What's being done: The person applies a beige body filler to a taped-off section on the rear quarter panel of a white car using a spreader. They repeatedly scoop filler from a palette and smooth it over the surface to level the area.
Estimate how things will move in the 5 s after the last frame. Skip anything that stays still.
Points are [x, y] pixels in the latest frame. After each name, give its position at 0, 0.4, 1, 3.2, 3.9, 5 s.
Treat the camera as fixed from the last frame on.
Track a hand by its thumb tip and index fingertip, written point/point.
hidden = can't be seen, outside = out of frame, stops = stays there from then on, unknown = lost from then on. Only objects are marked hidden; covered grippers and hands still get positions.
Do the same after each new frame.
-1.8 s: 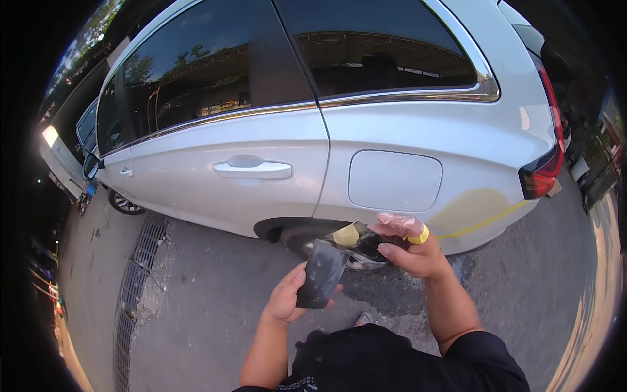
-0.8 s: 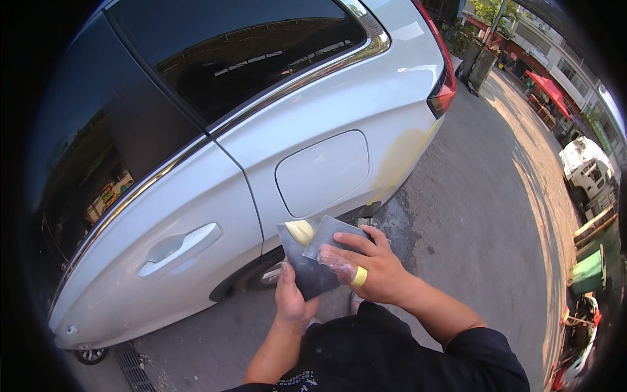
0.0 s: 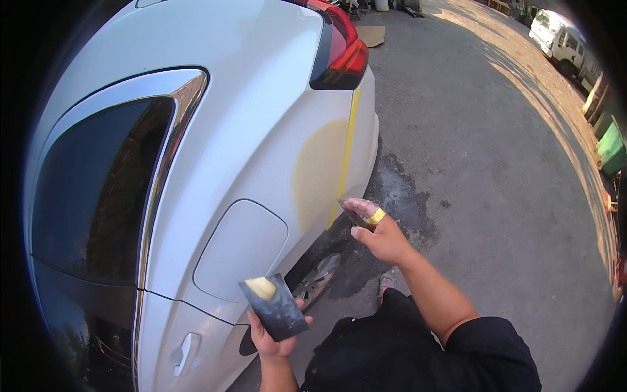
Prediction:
dark metal palette with beige filler: [274, 307] [273, 298] [266, 297] [270, 294] [292, 269] [262, 289]
gray metal spreader: [355, 216] [345, 193] [304, 170] [306, 208] [343, 225] [302, 187]
left hand: [246, 313]/[270, 287] [248, 304]/[268, 278] [242, 306]/[264, 278] [244, 302]/[269, 277] [264, 270]/[291, 250] [236, 296]/[255, 271]
right hand: [357, 231]/[350, 203] [350, 210]/[341, 182] [310, 193]/[293, 176] [311, 234]/[295, 210] [355, 249]/[334, 223] [309, 211]/[294, 187]

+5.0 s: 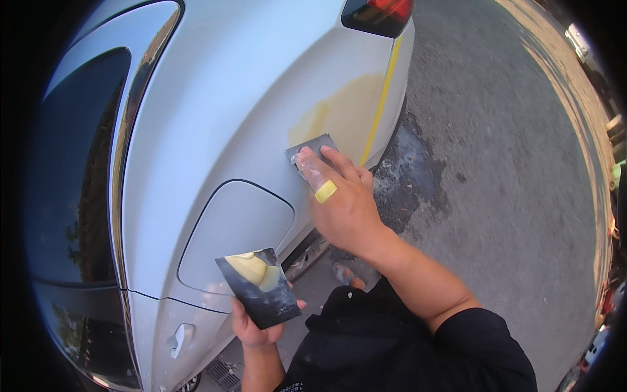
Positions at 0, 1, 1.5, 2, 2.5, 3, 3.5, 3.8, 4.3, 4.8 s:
dark metal palette with beige filler: [259, 287] [256, 287] [254, 284] [267, 264] [246, 287] stops
gray metal spreader: [315, 160] [322, 211] [327, 223] [332, 290] [321, 131] [333, 200] [333, 229] [355, 152] [331, 137] [328, 216]
left hand: [228, 298]/[250, 264] [226, 297]/[249, 265] [239, 305]/[249, 266] [276, 289]/[254, 256] [255, 308]/[227, 272] [253, 307]/[229, 272] [252, 307]/[230, 270] [255, 307]/[234, 271] [255, 309]/[234, 275] [251, 304]/[232, 271]
right hand: [322, 192]/[304, 160] [325, 238]/[307, 219] [325, 246]/[311, 232] [342, 310]/[326, 280] [335, 168]/[308, 147] [336, 226]/[314, 210] [335, 250]/[321, 236] [358, 190]/[346, 160] [342, 168]/[324, 135] [331, 235]/[317, 221]

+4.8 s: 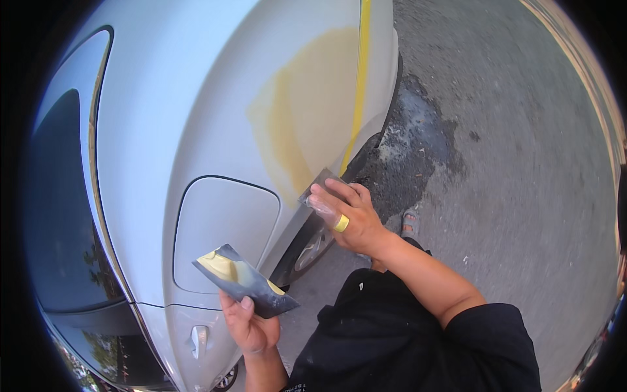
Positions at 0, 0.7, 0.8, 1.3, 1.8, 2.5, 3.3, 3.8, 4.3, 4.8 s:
dark metal palette with beige filler: [244, 281] [258, 249] [261, 251] [241, 271] [237, 278] [240, 278] [241, 281] [244, 278] [242, 279] [252, 274]
gray metal spreader: [326, 193] [349, 244] [339, 243] [334, 200] [324, 205] [323, 195] [306, 118] [304, 166] [312, 202] [324, 284]
left hand: [249, 300]/[228, 266] [268, 274]/[245, 243] [272, 275]/[248, 247] [253, 295]/[219, 272] [246, 301]/[216, 276] [249, 300]/[220, 274] [251, 301]/[224, 274] [254, 299]/[227, 273] [252, 301]/[226, 275] [257, 295]/[234, 266]
right hand: [333, 213]/[314, 200] [353, 275]/[343, 244] [346, 276]/[335, 251] [338, 223]/[322, 214] [325, 225]/[310, 218] [325, 220]/[307, 209] [314, 159]/[288, 130] [309, 197]/[283, 174] [317, 227]/[295, 212] [336, 301]/[313, 276]

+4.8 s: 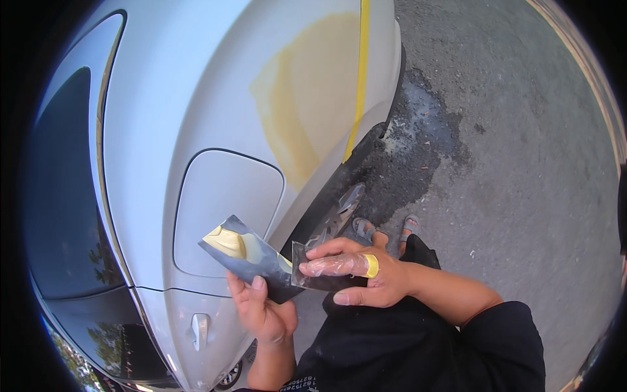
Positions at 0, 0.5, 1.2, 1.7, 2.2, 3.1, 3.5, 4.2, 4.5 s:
dark metal palette with beige filler: [251, 258] [243, 272] [249, 262] [246, 269] stops
gray metal spreader: [324, 268] [313, 150] [324, 259] [322, 170] [320, 182] [326, 200] [311, 64] [320, 154] [325, 180]
left hand: [255, 280]/[232, 250] [251, 292]/[225, 263] [254, 282]/[231, 253] [252, 289]/[228, 260] stops
right hand: [338, 287]/[313, 258] [323, 181]/[290, 171] [336, 278]/[311, 255] [328, 196]/[303, 187] [327, 204]/[305, 195] [331, 223]/[313, 209] [323, 103]/[294, 77] [332, 183]/[302, 165] [330, 203]/[309, 190]

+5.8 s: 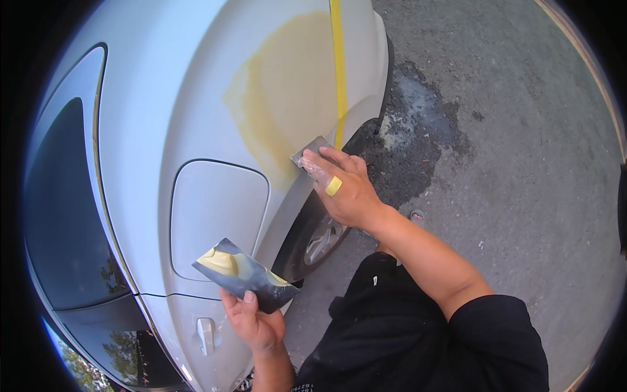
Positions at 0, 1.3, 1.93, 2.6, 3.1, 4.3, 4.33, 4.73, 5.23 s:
dark metal palette with beige filler: [245, 274] [250, 230] [194, 189] [190, 213] [193, 212] [193, 216] stops
gray metal spreader: [316, 160] [324, 204] [323, 78] [281, 72] [279, 87] [308, 26] [308, 27] [320, 24] [321, 23]
left hand: [251, 294]/[227, 266] [268, 258]/[240, 227] [206, 215]/[180, 191] [199, 232]/[175, 207] [201, 231]/[176, 206] [200, 233]/[177, 209] stops
right hand: [324, 190]/[308, 168] [353, 247]/[319, 234] [339, 115]/[314, 85] [290, 104]/[264, 92] [288, 114]/[262, 105] [317, 61]/[299, 40] [315, 57]/[298, 38] [327, 54]/[311, 30] [329, 52]/[314, 28]

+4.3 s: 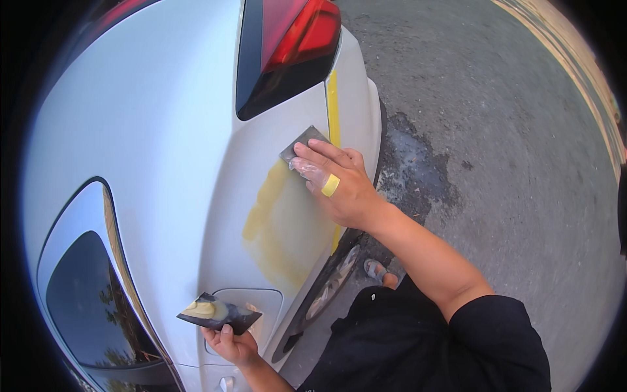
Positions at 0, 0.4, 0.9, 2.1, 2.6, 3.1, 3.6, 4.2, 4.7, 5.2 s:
dark metal palette with beige filler: [219, 313] [218, 314] [217, 315] [243, 276] [168, 311] stops
gray metal spreader: [309, 150] [321, 146] [321, 142] [315, 248] [365, 187] [352, 169] [345, 171] [345, 172] [330, 158] [341, 168]
left hand: [229, 327]/[203, 306] [227, 328]/[204, 308] [225, 329]/[202, 308] [267, 302]/[234, 279] [174, 324]/[151, 309] [171, 323]/[147, 306] stops
right hand: [317, 183]/[300, 167] [327, 179]/[313, 157] [329, 174]/[315, 153] [334, 286]/[312, 283] [362, 169]/[346, 156] [349, 143]/[340, 138] [336, 141]/[332, 139] [339, 142]/[335, 141] [328, 148]/[329, 143] [335, 134]/[332, 136]

